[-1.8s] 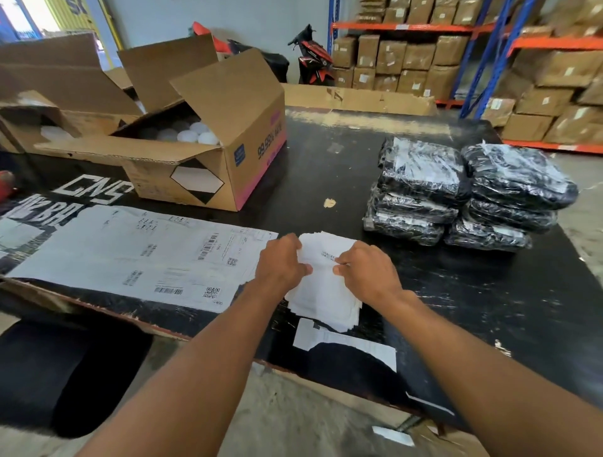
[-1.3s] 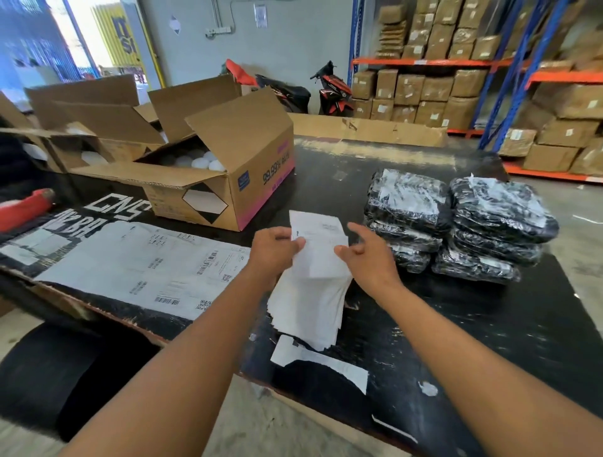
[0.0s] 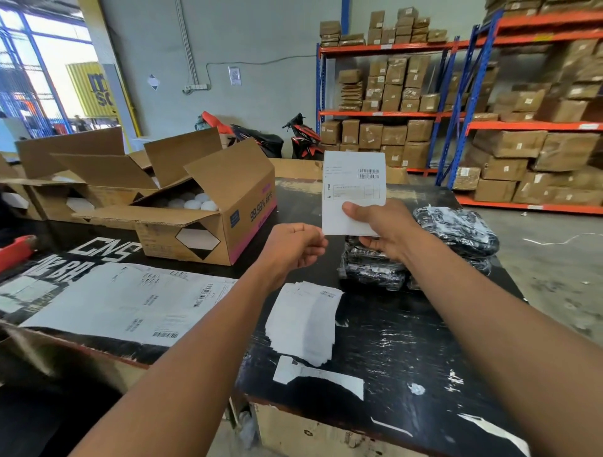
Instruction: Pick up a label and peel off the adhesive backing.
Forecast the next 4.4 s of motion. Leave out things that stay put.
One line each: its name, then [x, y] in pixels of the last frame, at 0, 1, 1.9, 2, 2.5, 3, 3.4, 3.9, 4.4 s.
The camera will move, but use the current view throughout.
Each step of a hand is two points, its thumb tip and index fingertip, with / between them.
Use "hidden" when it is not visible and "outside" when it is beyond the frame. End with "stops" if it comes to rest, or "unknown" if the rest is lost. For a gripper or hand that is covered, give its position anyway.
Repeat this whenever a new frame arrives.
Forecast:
white barcode shipping label: [353, 192] [352, 189] [318, 260] [323, 254] [300, 234] [300, 218] [327, 202] [357, 199] [334, 203]
white label backing paper: hidden hidden hidden hidden [292, 254] [274, 215] [286, 212] [282, 239] [314, 257]
left hand: [320, 237]/[326, 238] [321, 227]/[327, 234] [319, 227]/[326, 231] [313, 230]/[319, 232] [281, 235]/[281, 233] [285, 223]/[283, 223] [271, 213]/[268, 211] [269, 240]/[262, 243] [294, 232]/[292, 239]
right hand: [343, 207]/[349, 199] [341, 204]/[349, 200] [327, 222]/[326, 229] [331, 221]/[329, 228] [322, 225]/[315, 233] [333, 219]/[324, 224] [356, 188]/[353, 195] [378, 173]/[377, 182] [351, 183]/[351, 195]

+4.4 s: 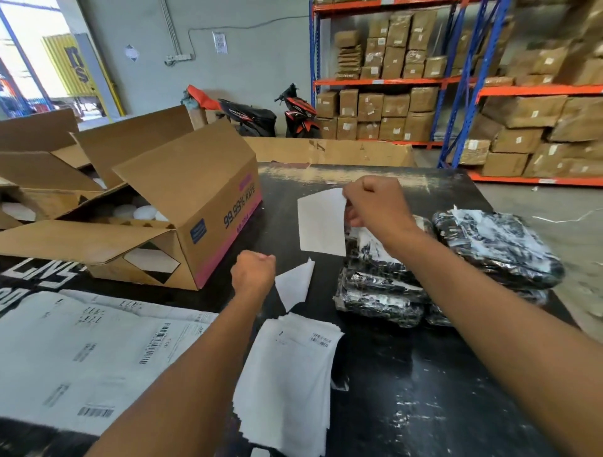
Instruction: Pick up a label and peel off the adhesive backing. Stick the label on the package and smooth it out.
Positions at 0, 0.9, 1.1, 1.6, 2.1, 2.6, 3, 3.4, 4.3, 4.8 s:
white barcode shipping label: [322, 222] [434, 226] [497, 220] [511, 212] [496, 224] [493, 228] [492, 232] [494, 234] [496, 235] [491, 237]
left hand: [273, 253]/[269, 262] [427, 216]/[429, 198] [492, 209]/[493, 190] [483, 206]/[476, 209] [470, 213]/[457, 208] [471, 215]/[447, 214] [461, 220]/[454, 218] [467, 223]/[453, 216] [480, 234]/[479, 219] [476, 234]/[478, 221]
right hand: [347, 192]/[347, 209] [519, 207]/[509, 216] [551, 187]/[534, 212] [538, 199]/[540, 206] [521, 215]/[530, 213] [525, 224]/[545, 217] [522, 227]/[533, 220] [517, 229]/[530, 227] [519, 202]/[517, 221] [513, 220]/[496, 210]

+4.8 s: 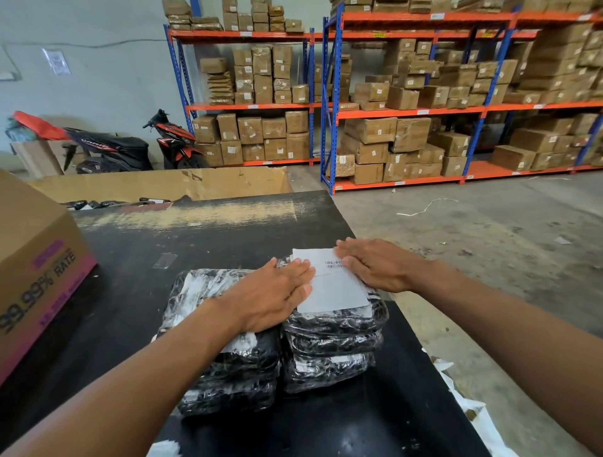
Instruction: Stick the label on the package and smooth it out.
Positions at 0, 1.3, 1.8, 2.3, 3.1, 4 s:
right hand: [344, 258]/[333, 246] [372, 275]/[368, 275] [339, 278]/[328, 268] [361, 327]/[337, 294] [377, 335]/[346, 299] [343, 287]/[330, 266]

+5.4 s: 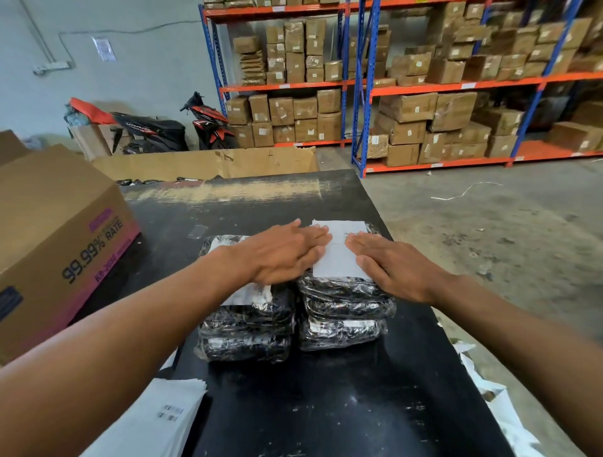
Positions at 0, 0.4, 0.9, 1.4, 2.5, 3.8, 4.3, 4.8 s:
white barcode shipping label: [339, 249] [338, 248] [338, 249] [338, 248] [346, 249] [366, 229] [366, 309] outside
black plastic-wrapped package: [343, 271] [343, 271] [343, 271] [343, 271] [346, 266] [364, 238] [362, 320] outside
left hand: [321, 248]/[327, 232] [308, 245]/[314, 232] [304, 217]/[288, 237] [309, 215]/[295, 236] [324, 240]/[312, 240] [344, 235]/[314, 215] [341, 315]/[289, 271] outside
right hand: [360, 257]/[347, 236] [358, 255]/[347, 236] [358, 254]/[345, 235] [359, 256]/[345, 238] [354, 247]/[374, 249] [385, 227]/[402, 201] [391, 306]/[410, 266] outside

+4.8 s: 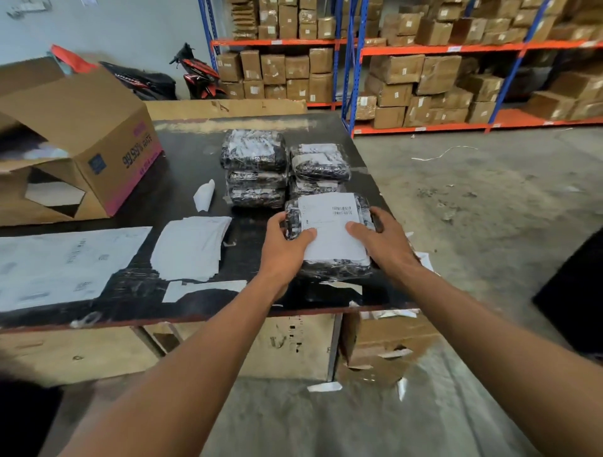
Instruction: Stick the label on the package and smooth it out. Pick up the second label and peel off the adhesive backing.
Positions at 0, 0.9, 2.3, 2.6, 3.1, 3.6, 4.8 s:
white barcode shipping label: [331, 227] [348, 248] stops
black plastic-wrapped package: [331, 236] [349, 257] stops
white barcode shipping label: [190, 247] [190, 247] [190, 247] [210, 250] [222, 173] [291, 116] [312, 97]
left hand: [313, 230]/[287, 213] [332, 251]/[306, 238] [178, 232]/[179, 227] [186, 238]/[185, 235] [191, 172]/[196, 171] [263, 117]/[264, 119] [289, 123]/[293, 123]
right hand: [345, 221]/[367, 206] [364, 244]/[374, 240] [199, 234]/[207, 228] [202, 239]/[206, 236] [216, 177]/[225, 160] [278, 136]/[282, 131] [307, 110]/[309, 108]

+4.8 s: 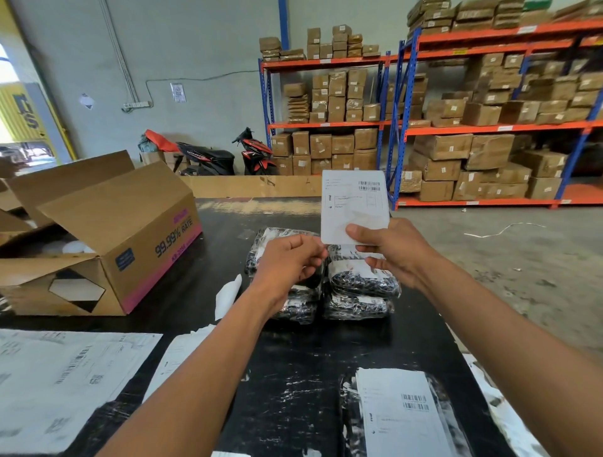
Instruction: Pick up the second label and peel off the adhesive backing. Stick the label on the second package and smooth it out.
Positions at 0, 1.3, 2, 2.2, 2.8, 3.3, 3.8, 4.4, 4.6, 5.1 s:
white barcode shipping label: [354, 206] [321, 260] [274, 252] [265, 252] [226, 236] [188, 233] [208, 225] [246, 228] [300, 223] [374, 235]
white label backing paper: hidden [301, 262] [231, 261] [194, 259] [151, 300] [217, 301] [201, 309] stops
left hand: [323, 245]/[328, 248] [295, 267]/[296, 261] [219, 255]/[218, 255] [160, 261]/[155, 260] [146, 288]/[142, 288] [207, 295]/[201, 297] [186, 236]/[194, 242] [240, 221]/[241, 203] [283, 214]/[284, 195] [355, 229]/[353, 227]
right hand: [347, 230]/[349, 226] [345, 248]/[339, 254] [325, 236]/[313, 243] [314, 237]/[300, 244] [264, 229]/[252, 227] [238, 223]/[224, 226] [237, 211]/[236, 218] [250, 257]/[250, 256] [341, 220]/[338, 235] [390, 225]/[394, 233]

